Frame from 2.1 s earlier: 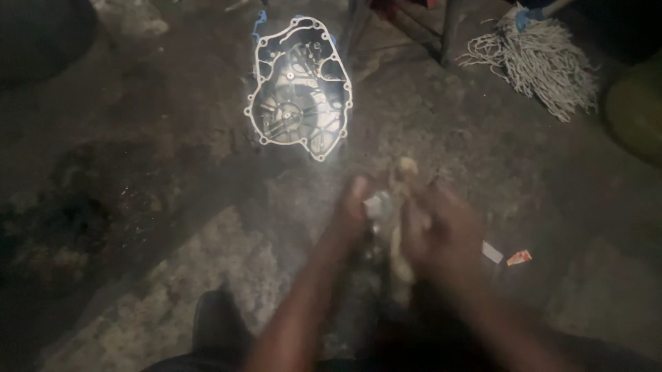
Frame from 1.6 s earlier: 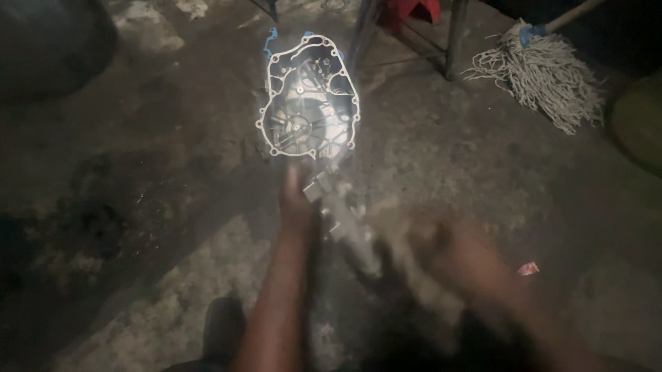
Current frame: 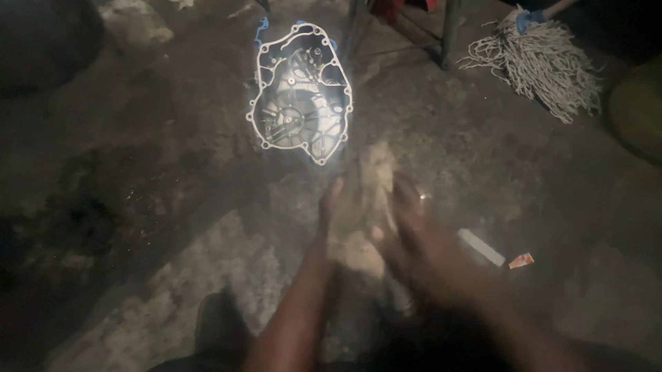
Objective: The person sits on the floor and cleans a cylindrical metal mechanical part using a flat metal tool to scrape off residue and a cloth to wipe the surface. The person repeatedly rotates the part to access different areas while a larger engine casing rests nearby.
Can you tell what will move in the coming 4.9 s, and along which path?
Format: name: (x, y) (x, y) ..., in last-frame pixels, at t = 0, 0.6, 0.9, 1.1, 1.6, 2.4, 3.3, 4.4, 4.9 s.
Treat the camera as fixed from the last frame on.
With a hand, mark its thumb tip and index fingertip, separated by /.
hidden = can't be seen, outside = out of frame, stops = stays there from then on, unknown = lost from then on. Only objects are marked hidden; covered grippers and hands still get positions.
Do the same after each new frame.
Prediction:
cylindrical metal part with rod: hidden (395, 251) (384, 279) (384, 268) (390, 239) (380, 215) (374, 167) (369, 189) (360, 185)
beige cloth rag: (364, 212) (483, 152) (371, 224) (380, 214) (476, 158) (422, 194) (417, 196) (415, 297) (415, 297)
flat metal scraper blade: (476, 244) (476, 244) (476, 244) (476, 244) (476, 244) (476, 244) (476, 244) (422, 191) (406, 181)
left hand: (341, 179)/(368, 172) (375, 192)/(402, 200) (354, 183)/(380, 179) (353, 184)/(381, 179) (353, 181)/(382, 188) (349, 185)/(351, 175) (397, 188)/(361, 149) (355, 160)/(374, 157) (340, 166)/(357, 156)
right hand: (397, 218)/(394, 197) (498, 143)/(495, 146) (383, 229)/(383, 196) (396, 213)/(393, 192) (476, 158)/(483, 151) (433, 182)/(438, 197) (417, 190)/(424, 177) (431, 217)/(409, 198) (424, 212)/(408, 188)

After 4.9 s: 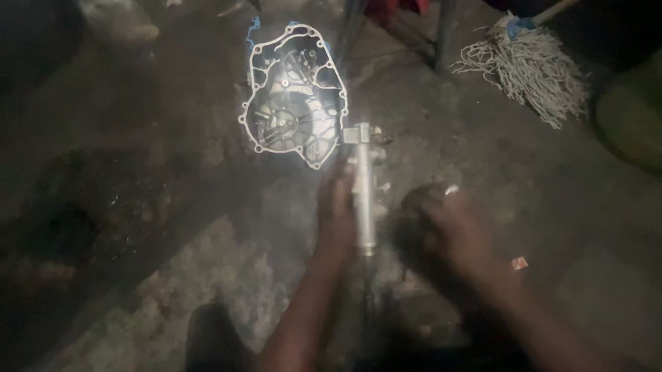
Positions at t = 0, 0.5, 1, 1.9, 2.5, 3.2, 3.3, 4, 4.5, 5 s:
cylindrical metal part with rod: (364, 191) (363, 189) (358, 188) (351, 186) (363, 199) (368, 199) (371, 199) (381, 188) (386, 186) (387, 204)
flat metal scraper blade: (440, 200) (460, 190) (445, 187) (419, 213) (477, 175) (472, 216) (462, 231) (441, 194) (422, 200) (508, 183)
left hand: (344, 172)/(360, 162) (347, 166)/(364, 165) (341, 164)/(359, 158) (335, 177)/(338, 147) (346, 194)/(325, 167) (360, 199)/(337, 161) (365, 196)/(339, 158) (393, 196)/(370, 160) (389, 190)/(377, 164) (367, 168)/(397, 176)
right hand: (430, 221)/(415, 197) (411, 228)/(408, 195) (405, 228)/(400, 193) (409, 212)/(416, 206) (417, 198)/(445, 171) (414, 218)/(423, 211) (413, 223)/(421, 208) (413, 213)/(427, 199) (418, 219)/(426, 212) (450, 195)/(449, 181)

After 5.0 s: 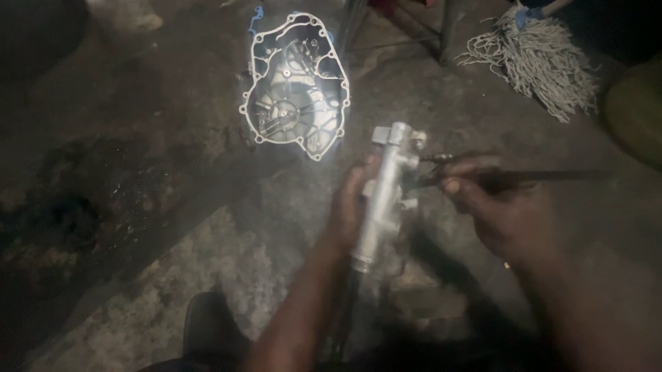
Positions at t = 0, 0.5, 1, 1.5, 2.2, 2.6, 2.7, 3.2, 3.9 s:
cylindrical metal part with rod: (385, 198) (383, 196) (386, 202) (383, 198) (383, 202) (382, 203) (385, 208) (374, 196) (358, 199)
flat metal scraper blade: (507, 178) (515, 169) (515, 170) (518, 193) (526, 203) (528, 203) (530, 197) (545, 201) (381, 182)
left hand: (365, 162)/(396, 170) (361, 163)/(386, 159) (361, 161)/(394, 161) (359, 160)/(387, 159) (354, 171)/(373, 156) (359, 164)/(391, 164) (361, 168)/(392, 169) (343, 160)/(374, 158) (328, 163)/(346, 145)
right hand: (448, 190)/(448, 175) (459, 177)/(456, 172) (446, 189)/(443, 188) (449, 198)/(438, 194) (445, 203)/(433, 194) (438, 210)/(428, 200) (436, 213)/(426, 204) (487, 200)/(462, 198) (405, 231)/(402, 191)

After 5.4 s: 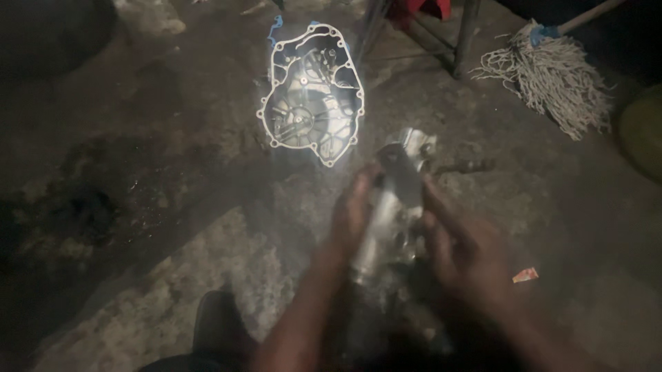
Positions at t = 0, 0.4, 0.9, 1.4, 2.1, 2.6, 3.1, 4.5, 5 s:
cylindrical metal part with rod: (387, 212) (384, 215) (383, 210) (385, 211) (397, 215) (373, 196) (376, 199) (370, 200) (368, 211)
flat metal scraper blade: (401, 178) (408, 171) (399, 171) (406, 166) (413, 158) (445, 171) (421, 171) (382, 180) (368, 186)
left hand: (362, 179)/(376, 163) (366, 184)/(374, 165) (358, 172)/(378, 165) (360, 176)/(377, 166) (368, 167)/(391, 173) (340, 163)/(352, 171) (342, 172)/(368, 172) (332, 177)/(361, 174) (329, 178)/(353, 176)
right hand: (428, 221)/(428, 181) (434, 216)/(435, 176) (428, 212)/(427, 174) (425, 216)/(426, 178) (435, 199)/(441, 158) (434, 220)/(439, 178) (439, 220)/(439, 169) (417, 207)/(415, 172) (411, 214)/(409, 184)

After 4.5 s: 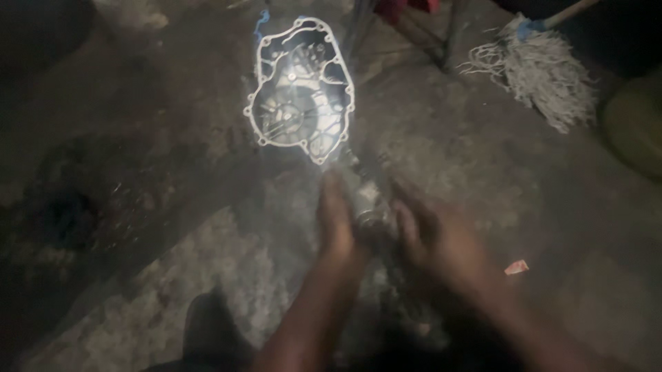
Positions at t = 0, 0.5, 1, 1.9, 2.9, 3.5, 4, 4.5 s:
cylindrical metal part with rod: (364, 194) (362, 205) (364, 206) (262, 167) (345, 208) stops
flat metal scraper blade: (376, 174) (362, 181) (367, 179) hidden hidden hidden hidden hidden
left hand: (325, 171)/(355, 167) (322, 172)/(347, 169) (326, 175)/(347, 169) (238, 135)/(252, 133) (332, 174)/(350, 175) (330, 177)/(346, 179) (328, 180)/(344, 177) (342, 182)/(359, 181)
right hand: (413, 202)/(410, 165) (406, 208)/(404, 178) (415, 210)/(415, 171) (333, 172)/(329, 144) (407, 218)/(409, 169) (406, 219)/(408, 168) (411, 220)/(412, 174) (412, 213)/(404, 189)

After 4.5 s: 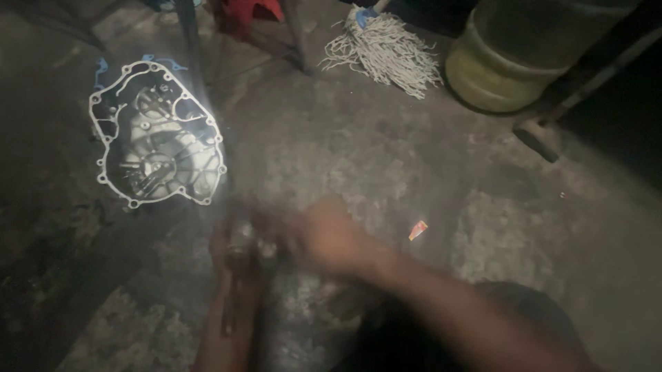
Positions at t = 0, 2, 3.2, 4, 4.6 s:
cylindrical metal part with rod: (242, 240) (261, 240) (244, 257) (246, 244) (247, 245)
flat metal scraper blade: hidden (340, 156) (271, 212) (311, 176) (296, 195)
left hand: (230, 218)/(249, 210) (217, 225)/(244, 214) (215, 227)/(243, 215) stops
right hand: (282, 232)/(266, 213) (316, 173)/(325, 151) (273, 228)/(285, 211) (288, 204)/(300, 204) (282, 216)/(285, 214)

